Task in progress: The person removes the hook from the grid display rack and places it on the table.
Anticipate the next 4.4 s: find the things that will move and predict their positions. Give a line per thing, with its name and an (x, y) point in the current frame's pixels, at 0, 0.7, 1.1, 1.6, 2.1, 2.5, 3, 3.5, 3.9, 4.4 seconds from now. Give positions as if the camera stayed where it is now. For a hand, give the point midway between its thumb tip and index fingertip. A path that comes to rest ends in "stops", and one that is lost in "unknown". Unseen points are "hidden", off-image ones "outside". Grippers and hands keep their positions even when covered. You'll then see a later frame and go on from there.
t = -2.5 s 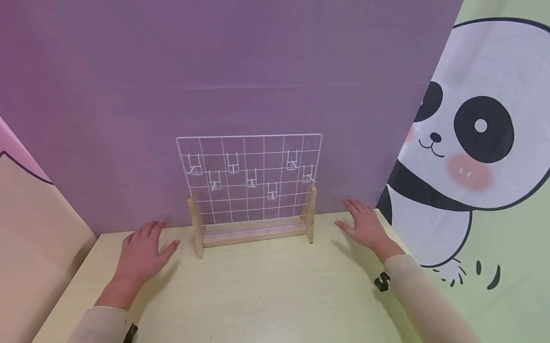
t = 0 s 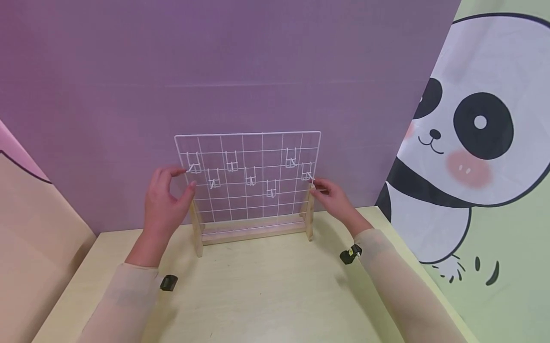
white wire hook: (194, 165) (194, 164) (195, 165) (192, 160) (191, 156) (187, 166) (186, 182) (189, 195) (199, 206) (208, 217)
left hand: (185, 177) (185, 172) (186, 170) (185, 163) (183, 161) (179, 170) (177, 186) (180, 201) (189, 212) (197, 221)

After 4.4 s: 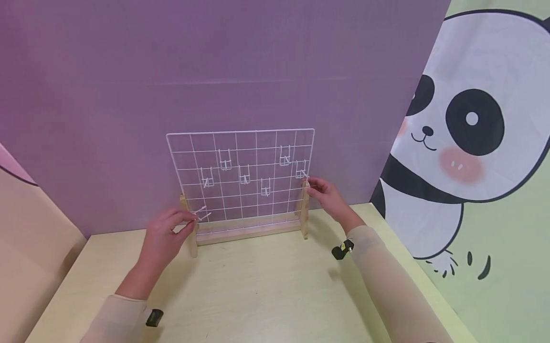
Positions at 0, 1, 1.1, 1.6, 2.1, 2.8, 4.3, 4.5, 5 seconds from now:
white wire hook: (202, 216) (209, 231) (210, 233) (212, 238) (213, 241) (215, 245) (215, 249) stops
left hand: (191, 221) (197, 234) (198, 236) (200, 241) (201, 245) (203, 249) (205, 255) (205, 254) (205, 238)

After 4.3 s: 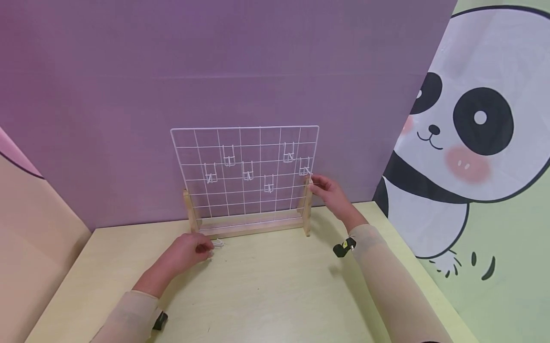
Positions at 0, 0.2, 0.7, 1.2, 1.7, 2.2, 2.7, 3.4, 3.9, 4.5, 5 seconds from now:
white wire hook: (211, 175) (211, 175) (211, 175) (211, 175) (211, 175) (211, 175) (211, 174) (211, 171) (213, 175) (217, 186) (221, 194)
left hand: (207, 251) (208, 249) (207, 234) (201, 206) (201, 189) (206, 183) (206, 183) (204, 179) (205, 183) (207, 193) (210, 199)

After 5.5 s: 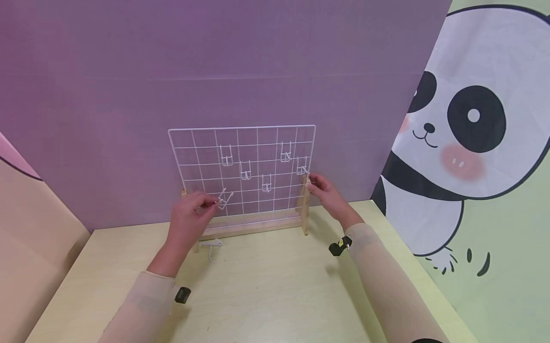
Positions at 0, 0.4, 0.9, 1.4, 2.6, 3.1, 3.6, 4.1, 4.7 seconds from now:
white wire hook: (223, 200) (226, 207) (230, 215) (233, 223) (235, 234) (235, 238) stops
left hand: (213, 204) (214, 210) (219, 218) (221, 225) (222, 235) (222, 239) (224, 242) stops

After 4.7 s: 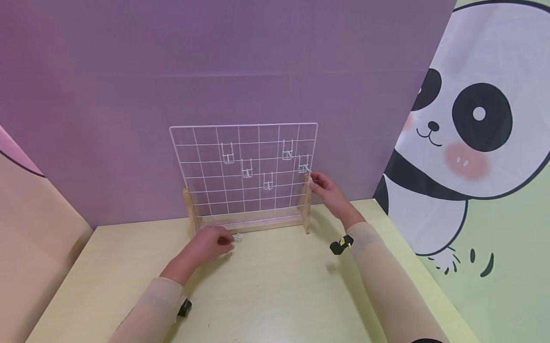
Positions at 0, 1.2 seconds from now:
left hand: (226, 243) (223, 214)

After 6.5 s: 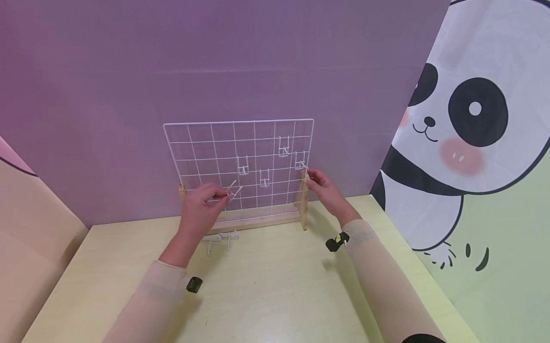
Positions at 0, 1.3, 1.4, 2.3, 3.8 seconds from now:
white wire hook: (234, 191) (246, 207) (247, 208) (250, 216) (254, 227)
left hand: (223, 195) (235, 210) (236, 211) (240, 218) (243, 231)

